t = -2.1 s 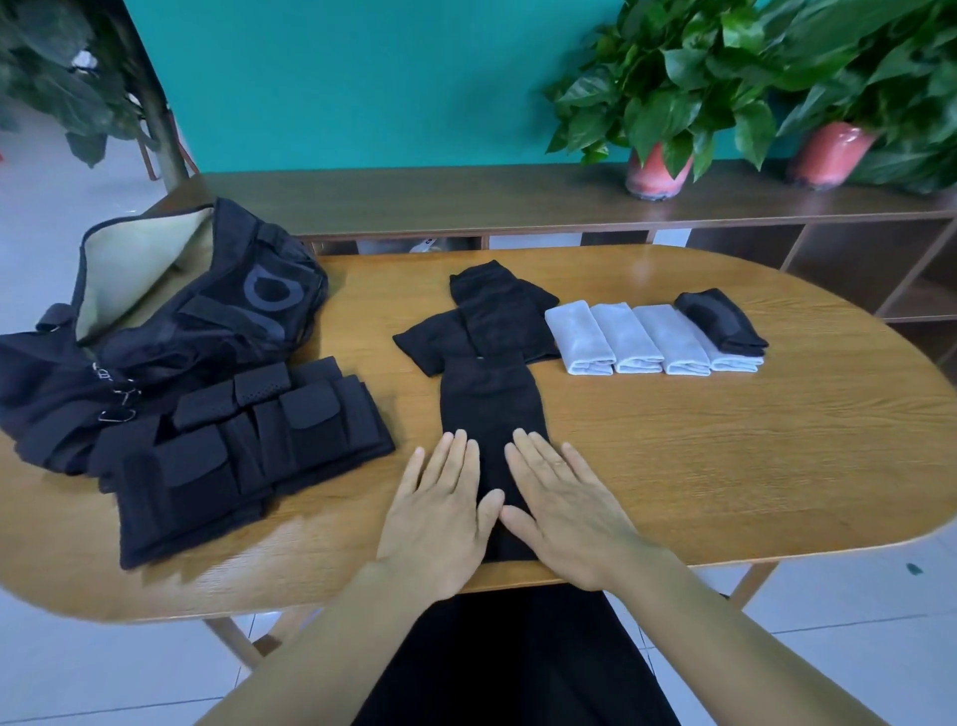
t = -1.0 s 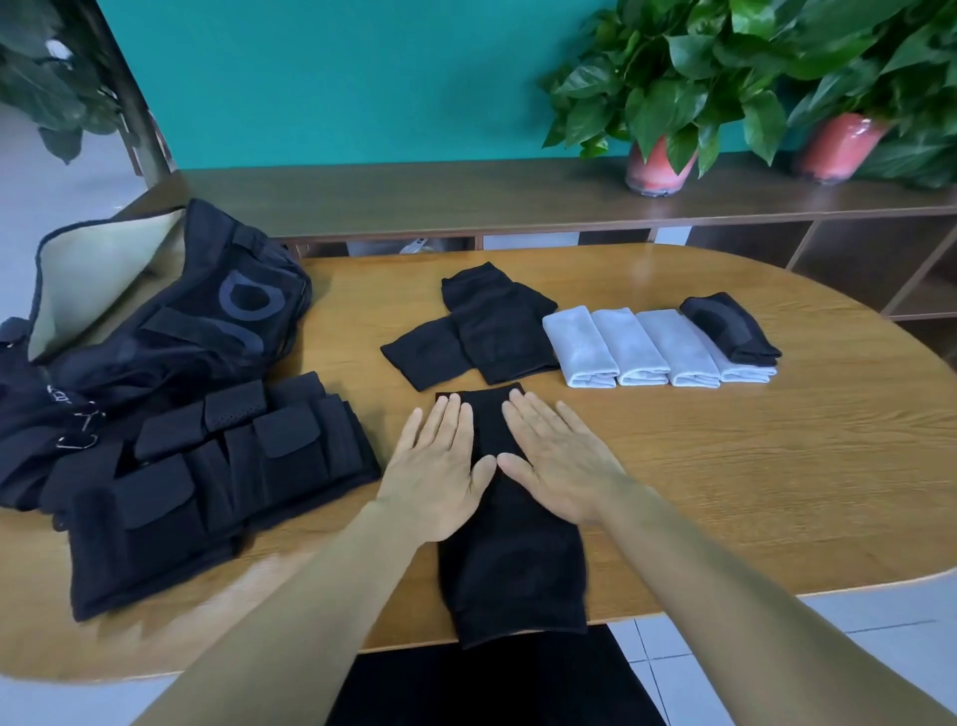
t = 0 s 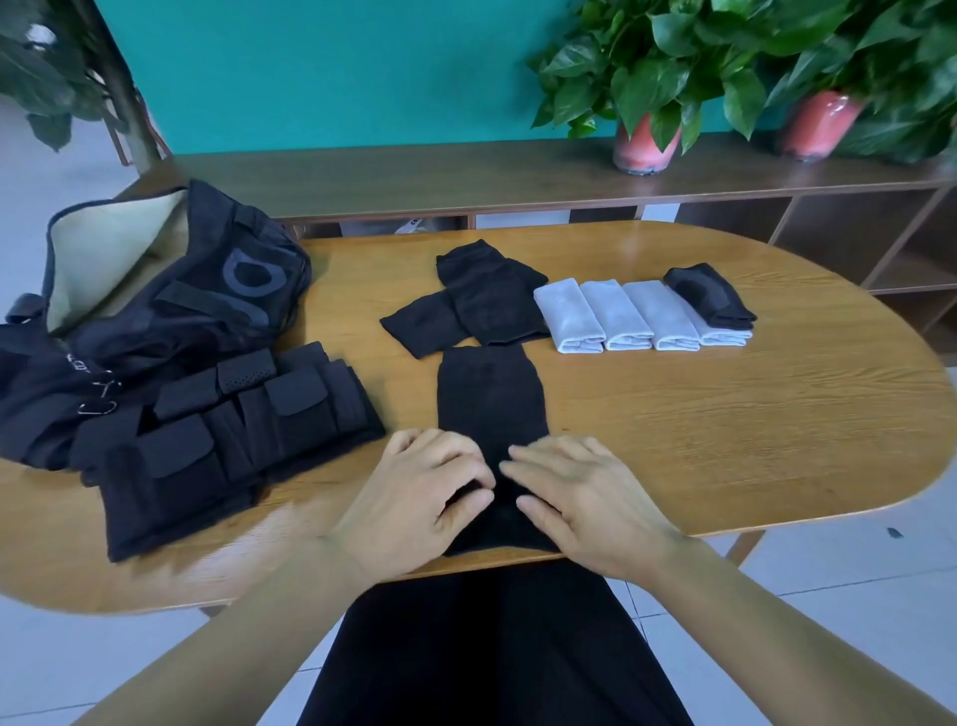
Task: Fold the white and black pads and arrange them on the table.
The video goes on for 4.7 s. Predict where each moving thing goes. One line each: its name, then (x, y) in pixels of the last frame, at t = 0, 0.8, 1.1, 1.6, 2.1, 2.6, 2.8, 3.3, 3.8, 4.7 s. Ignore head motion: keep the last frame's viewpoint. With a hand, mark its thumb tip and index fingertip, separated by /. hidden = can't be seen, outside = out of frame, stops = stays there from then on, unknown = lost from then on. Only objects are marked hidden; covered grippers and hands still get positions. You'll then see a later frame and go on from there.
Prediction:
black fabric pad: (495, 442) (493, 445) (494, 438) (482, 439) (480, 433) (497, 437) (509, 439) (509, 422) stops
left hand: (493, 487)/(494, 484) (467, 480)/(426, 516) (468, 459)/(451, 491) (435, 456)/(424, 450) (504, 517)/(475, 474) (478, 466)/(466, 427) (472, 464)/(471, 417) (524, 461)/(512, 437) (532, 430)/(513, 401) (546, 478)/(542, 465)
right hand: (521, 493)/(507, 471) (541, 476)/(559, 496) (544, 458)/(546, 462) (580, 457)/(578, 458) (507, 522)/(499, 459) (512, 552)/(508, 495) (494, 565)/(495, 507) (557, 412)/(539, 401) (581, 442)/(556, 411) (584, 434)/(564, 424)

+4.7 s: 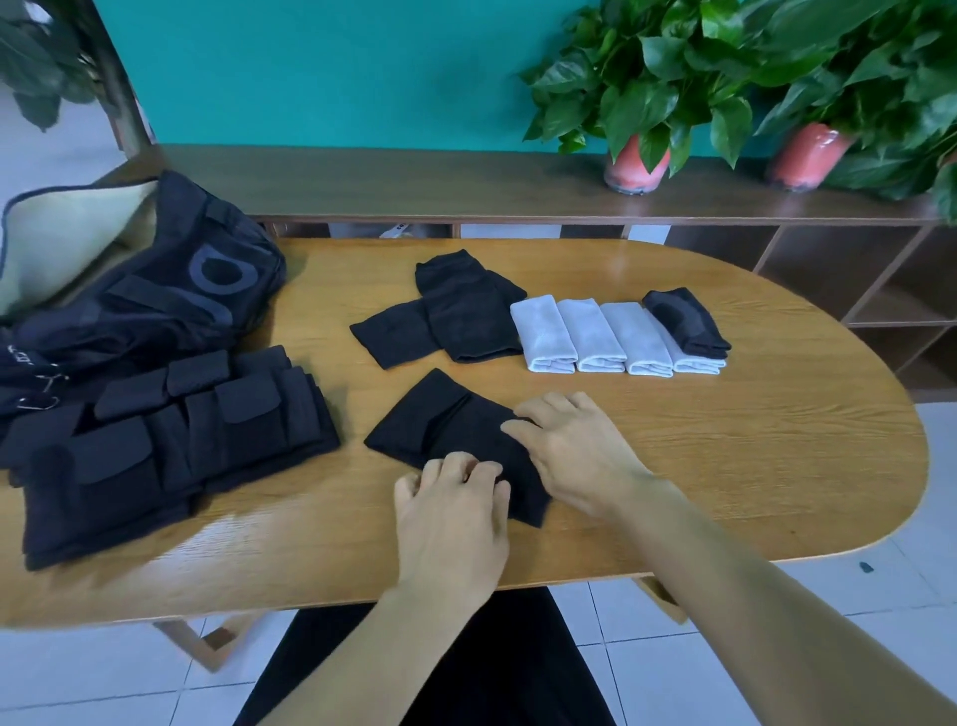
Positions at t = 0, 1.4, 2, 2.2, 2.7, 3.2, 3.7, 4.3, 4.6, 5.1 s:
black fabric pad: (470, 440) (476, 481) (479, 470) (483, 471) (478, 465) (471, 474) (473, 482) (479, 436) (475, 443) (479, 436)
left hand: (498, 493)/(496, 480) (466, 514)/(461, 517) (447, 476)/(428, 450) (415, 489)/(410, 470) (453, 542)/(460, 489) (445, 517)/(461, 500) (458, 539)/(471, 486) (438, 419)/(426, 429) (424, 414)/(415, 406) (421, 408)/(422, 384)
right hand: (541, 449)/(523, 438) (542, 512)/(532, 501) (532, 477)/(539, 484) (569, 468)/(566, 468) (502, 547)/(508, 484) (519, 541)/(493, 481) (518, 512)/(491, 485) (507, 403)/(506, 413) (504, 403)/(508, 415) (550, 392)/(543, 385)

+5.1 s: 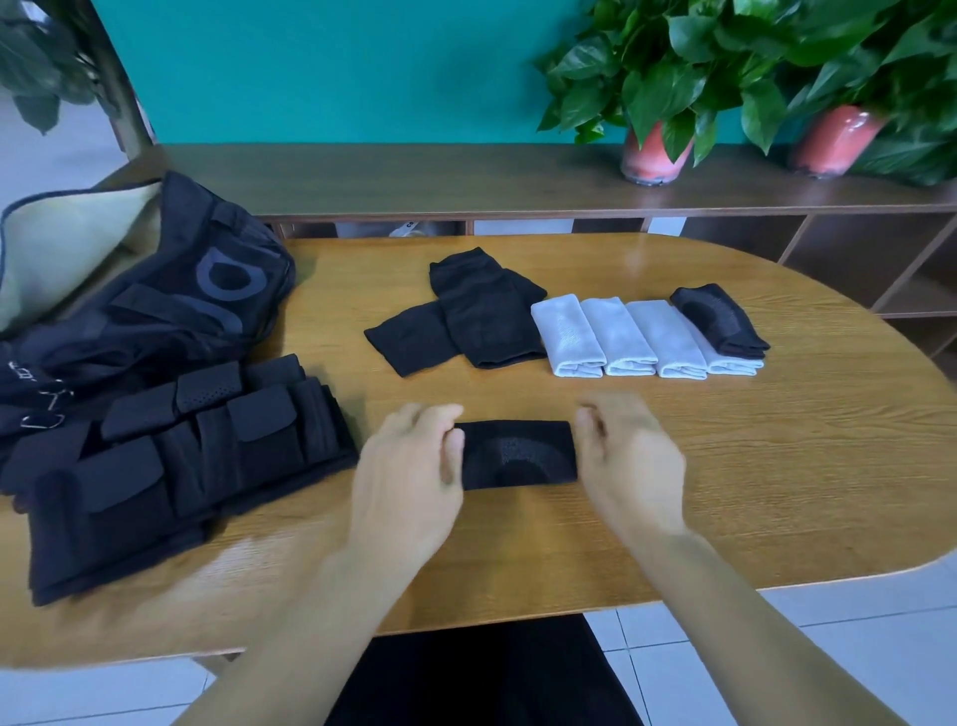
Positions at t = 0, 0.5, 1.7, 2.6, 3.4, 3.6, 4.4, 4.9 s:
black fabric pad: (516, 454) (508, 458) (575, 429) (667, 338) (673, 324) stops
black fabric pad: (486, 308) (486, 308) (486, 308) (486, 308) (486, 308) (486, 308) (484, 308) (490, 380)
left hand: (454, 424)/(453, 397) (473, 443)/(476, 447) (542, 380)/(526, 380) (653, 281)/(685, 279) (603, 262)/(618, 260) (541, 278)/(563, 266) (400, 358)/(434, 319) (387, 360)/(420, 321)
right hand: (592, 405)/(582, 396) (540, 447)/(524, 442) (636, 432)/(644, 403) (729, 368)/(708, 344) (712, 329)/(685, 318) (665, 334)/(650, 330) (502, 406)/(494, 386) (492, 485)/(495, 467)

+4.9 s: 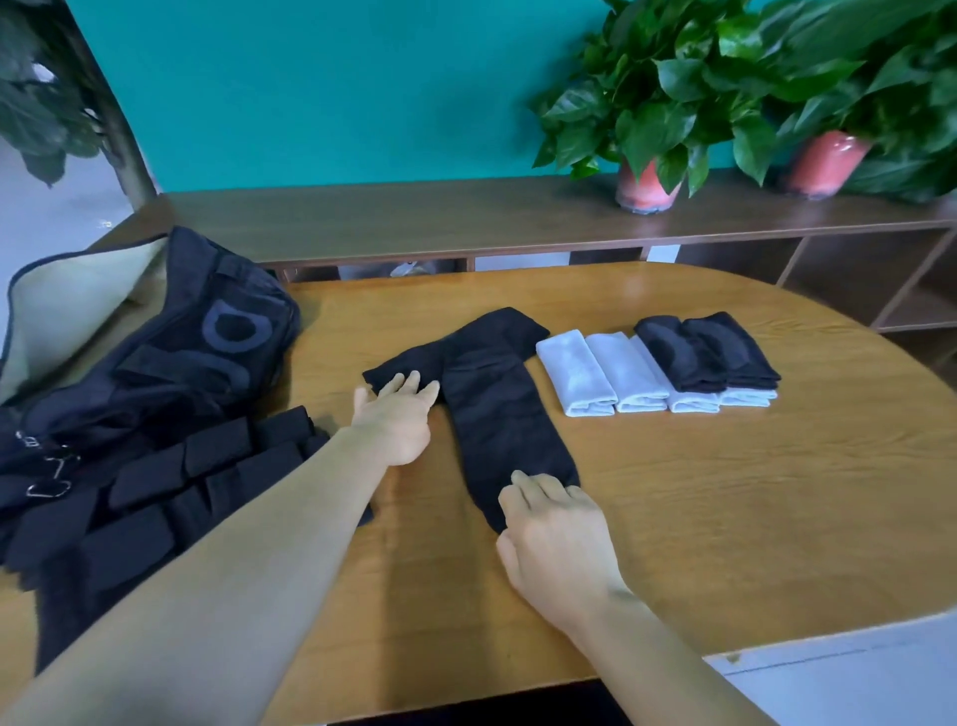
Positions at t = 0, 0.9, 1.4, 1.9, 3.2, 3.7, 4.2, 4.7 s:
black fabric pad: (505, 431) (532, 508) (535, 537) (538, 552) (529, 534) (531, 540) (528, 519) (530, 521)
left hand: (400, 415)/(432, 372) (548, 588)/(505, 490) (523, 603)/(496, 513) (511, 480)/(500, 417) (562, 697)/(542, 630) (531, 628)/(526, 610) (508, 550)/(489, 559) (469, 551)/(449, 540)
right hand: (514, 549)/(517, 530) (547, 594)/(542, 491) (568, 584)/(566, 514) (538, 490)/(536, 436) (574, 632)/(575, 625) (589, 609)/(589, 613) (576, 548)/(590, 572) (607, 540)/(625, 565)

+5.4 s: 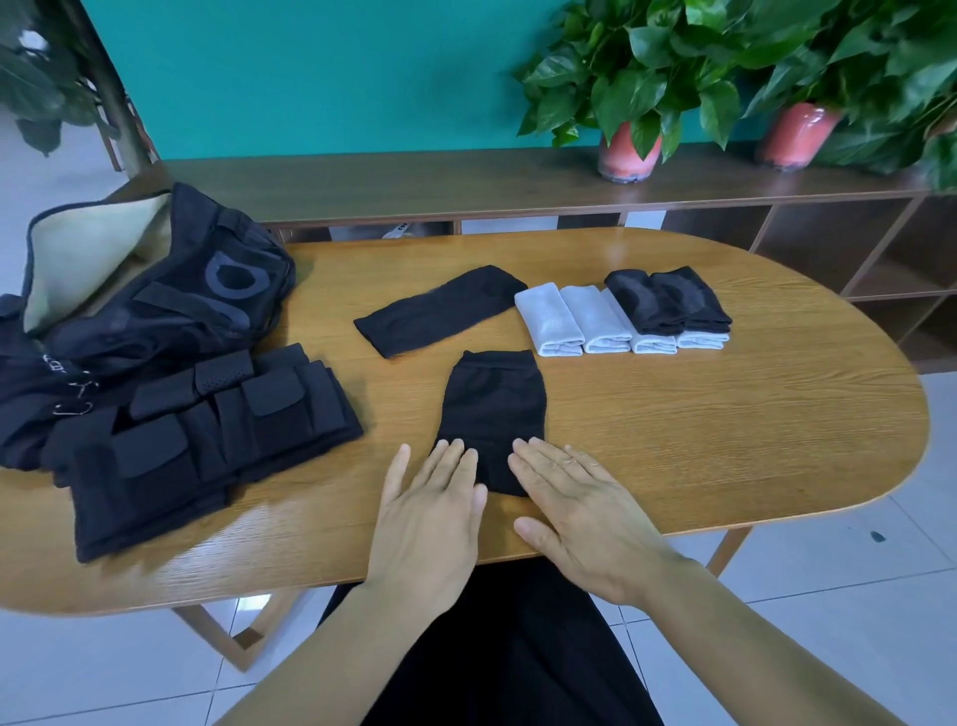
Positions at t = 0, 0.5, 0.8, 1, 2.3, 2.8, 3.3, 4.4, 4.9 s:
black fabric pad: (493, 419) (503, 425) (503, 420) (494, 409) (518, 431) (491, 414) (495, 421) stops
left hand: (474, 485)/(464, 462) (449, 450)/(452, 448) (490, 448)/(496, 439) (515, 446)/(507, 435) (491, 412)/(515, 402) (534, 436)/(510, 431) (497, 453)/(491, 429) (469, 472)/(465, 483) (471, 425)/(450, 457)
right hand: (515, 509)/(516, 456) (478, 525)/(479, 484) (538, 407)/(524, 394) (550, 413)/(521, 396) (567, 402)/(550, 381) (559, 404)/(525, 390) (572, 445)/(546, 430) (543, 498)/(520, 459) (523, 425)/(554, 450)

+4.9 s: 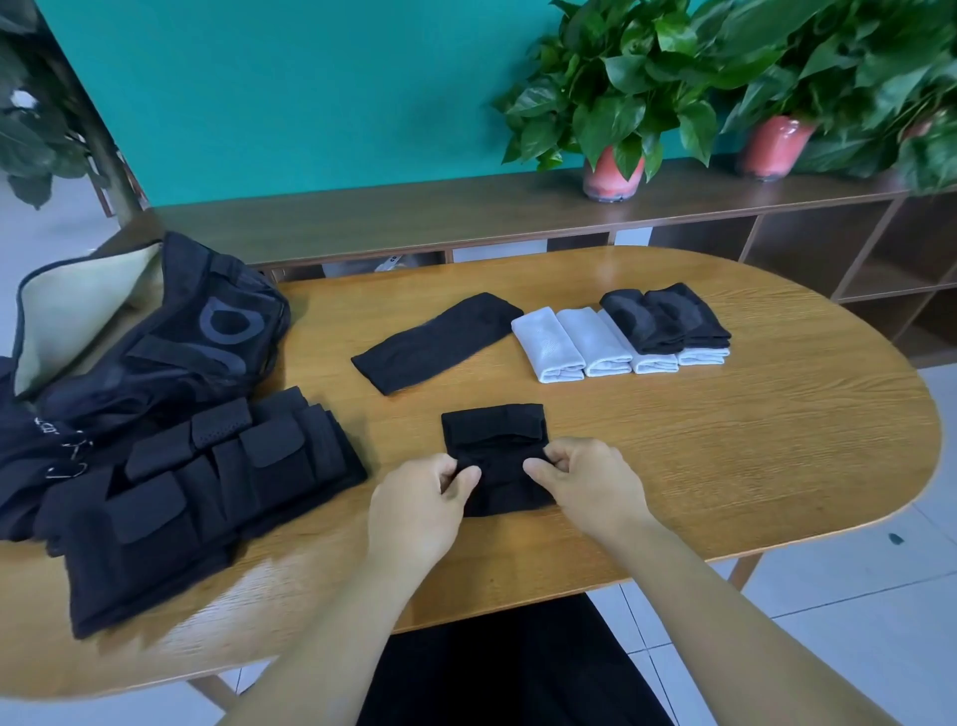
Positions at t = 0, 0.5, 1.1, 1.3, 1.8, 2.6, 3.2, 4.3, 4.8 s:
left hand: (476, 461)/(457, 497) (455, 455)/(439, 456) (481, 501)/(489, 440) (479, 507)/(478, 469) (470, 505)/(482, 485) (460, 446)/(436, 478) (449, 431)/(443, 425) (460, 433)/(456, 466) (459, 457)/(443, 456)
right hand: (529, 457)/(562, 481) (537, 451)/(553, 460) (507, 504)/(513, 462) (520, 512)/(516, 446) (541, 512)/(522, 459) (539, 437)/(529, 442) (523, 403)/(531, 414) (520, 422)/(517, 440) (544, 437)/(536, 434)

